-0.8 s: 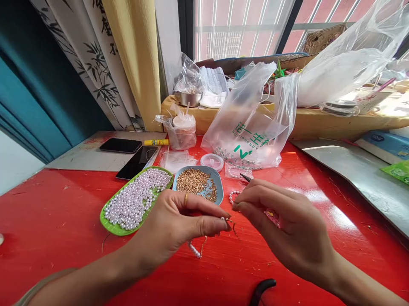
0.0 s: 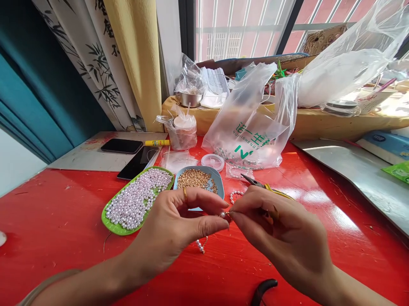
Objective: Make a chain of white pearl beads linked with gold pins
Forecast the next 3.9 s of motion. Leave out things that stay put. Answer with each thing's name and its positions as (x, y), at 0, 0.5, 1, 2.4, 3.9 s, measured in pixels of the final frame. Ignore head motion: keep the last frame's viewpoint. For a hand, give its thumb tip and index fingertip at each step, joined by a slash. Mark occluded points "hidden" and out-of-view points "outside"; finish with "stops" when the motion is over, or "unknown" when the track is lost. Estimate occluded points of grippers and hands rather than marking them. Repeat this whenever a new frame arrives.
white pearl chain with gold links: (204, 235) (207, 237) (212, 238) (214, 240) (210, 236)
left hand: (231, 220)/(226, 207) (225, 213)/(218, 212) (220, 213)/(220, 218) (212, 217)/(214, 224) (228, 218)/(226, 213)
right hand: (234, 210)/(234, 223) (229, 208)/(233, 222) (230, 208)/(232, 219) (232, 214)/(228, 230) (234, 206)/(233, 215)

